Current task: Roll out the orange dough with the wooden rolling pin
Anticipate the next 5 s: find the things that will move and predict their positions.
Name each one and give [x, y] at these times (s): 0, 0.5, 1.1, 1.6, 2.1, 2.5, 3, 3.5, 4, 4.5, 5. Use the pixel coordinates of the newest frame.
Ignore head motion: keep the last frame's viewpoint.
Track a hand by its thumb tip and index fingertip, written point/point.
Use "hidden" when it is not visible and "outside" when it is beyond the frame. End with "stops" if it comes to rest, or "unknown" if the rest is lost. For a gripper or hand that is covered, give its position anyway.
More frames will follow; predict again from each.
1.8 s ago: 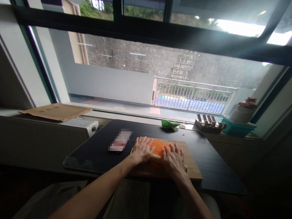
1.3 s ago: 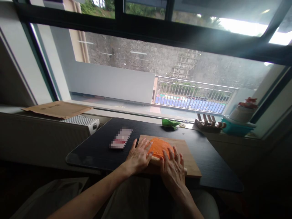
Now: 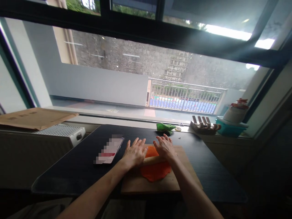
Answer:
wooden rolling pin: [151, 161] [156, 168] [154, 161] [156, 165] [155, 155] [154, 162] [156, 153] [154, 158] [157, 152] [155, 161] [163, 155]
left hand: [147, 148]/[146, 140] [152, 161]/[150, 149] [150, 153]/[148, 144] [152, 158]/[151, 148] [150, 140]/[147, 134] [149, 150]/[147, 143] [151, 135]/[149, 130] [150, 145]/[147, 139] [152, 134]/[148, 129] [150, 152]/[149, 144] [161, 138]/[160, 133]
right hand: [155, 142]/[157, 138] [161, 153]/[163, 147] [157, 145]/[160, 142] [161, 151]/[164, 146] [162, 139]/[164, 138] [163, 150]/[165, 147] [164, 136]/[165, 134] [164, 147]/[166, 143] [166, 135]/[168, 132] [165, 154]/[166, 148] [173, 161]/[172, 153]

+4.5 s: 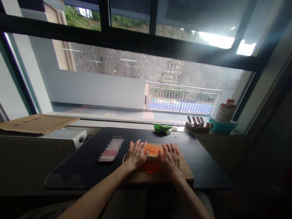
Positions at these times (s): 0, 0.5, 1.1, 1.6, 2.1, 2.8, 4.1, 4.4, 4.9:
wooden rolling pin: [152, 158] [159, 153] [149, 155] [147, 160] [147, 160] [144, 161] [139, 160] [142, 160] [125, 165]
left hand: [148, 150]/[147, 143] [158, 138]/[156, 133] [142, 156]/[144, 151] [134, 167]/[141, 157] [136, 167]/[143, 157] [134, 169]/[140, 159] [129, 170]/[131, 161] [128, 170]/[132, 160] [114, 176]/[116, 166]
right hand: [161, 151]/[162, 146] [168, 157]/[168, 151] [156, 151]/[158, 147] [153, 147]/[152, 146] [148, 145]/[148, 144] [146, 143]/[146, 140] [144, 136]/[144, 135] [147, 137]/[147, 137] [133, 139]/[135, 138]

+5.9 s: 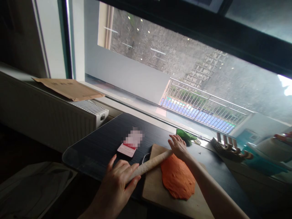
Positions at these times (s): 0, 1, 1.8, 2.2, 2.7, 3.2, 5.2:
wooden rolling pin: [152, 164] [170, 170] [169, 169] [164, 163] [165, 162] [183, 162] [184, 174]
left hand: [136, 176]/[141, 168] [159, 173]/[167, 165] [161, 172]/[167, 165] [157, 167]/[162, 160] [160, 166]/[164, 161] [172, 157]/[174, 157] [184, 155]/[180, 148]
right hand: [171, 140]/[170, 136] [179, 150]/[176, 148] [176, 149]/[177, 145] [170, 143]/[174, 138] [175, 138]/[175, 135] [198, 176]/[192, 170] [200, 191]/[195, 185]

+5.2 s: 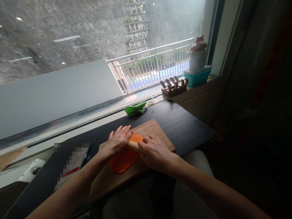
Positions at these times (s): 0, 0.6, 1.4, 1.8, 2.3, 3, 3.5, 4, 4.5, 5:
wooden rolling pin: [134, 147] [134, 147] [138, 139] [136, 142] [137, 141] [139, 139] [135, 143] [118, 148] [118, 153] [120, 160]
left hand: [130, 131]/[131, 126] [131, 131]/[132, 125] [139, 123]/[140, 121] [135, 126]/[135, 121] [137, 126]/[136, 122] [141, 120]/[137, 118] [131, 131]/[130, 126] [108, 155]/[110, 147] [103, 168]/[106, 156] [105, 173]/[109, 161]
right hand: [141, 151]/[140, 148] [144, 151]/[140, 147] [148, 144]/[145, 140] [147, 148]/[143, 144] [147, 147]/[143, 143] [147, 142]/[146, 140] [142, 148]/[139, 146] [122, 133]/[124, 129] [122, 136]/[125, 132] [124, 144]/[126, 139]

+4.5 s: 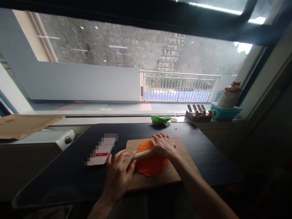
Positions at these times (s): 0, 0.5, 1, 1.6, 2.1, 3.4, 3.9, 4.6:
wooden rolling pin: [145, 155] [148, 161] [148, 164] [150, 165] [149, 163] [147, 163] [150, 168] [149, 168]
left hand: [133, 162]/[136, 152] [136, 168]/[140, 159] [139, 173]/[145, 162] [139, 175]/[145, 163] [139, 174]/[143, 163] [137, 171]/[140, 164] [140, 177]/[145, 166] [139, 176]/[143, 166]
right hand: [151, 140]/[152, 138] [154, 148]/[153, 144] [148, 143]/[149, 138] [149, 144]/[151, 138] [146, 142]/[149, 137] [143, 140]/[147, 134] [150, 146]/[153, 140] [149, 145]/[152, 139]

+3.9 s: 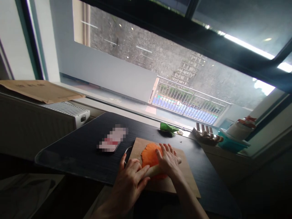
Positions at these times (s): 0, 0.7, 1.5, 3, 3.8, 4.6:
wooden rolling pin: [154, 171] [153, 170] [151, 166] [153, 169] [154, 171] [149, 164]
left hand: [145, 176]/[152, 167] [144, 175]/[150, 166] [143, 168]/[147, 161] [143, 176]/[150, 166] [145, 179]/[151, 170] [141, 173]/[146, 163]
right hand: [158, 150]/[160, 145] [156, 148]/[159, 144] [150, 142]/[153, 138] [156, 143]/[157, 138] [157, 144]/[158, 140] [149, 139]/[153, 133]

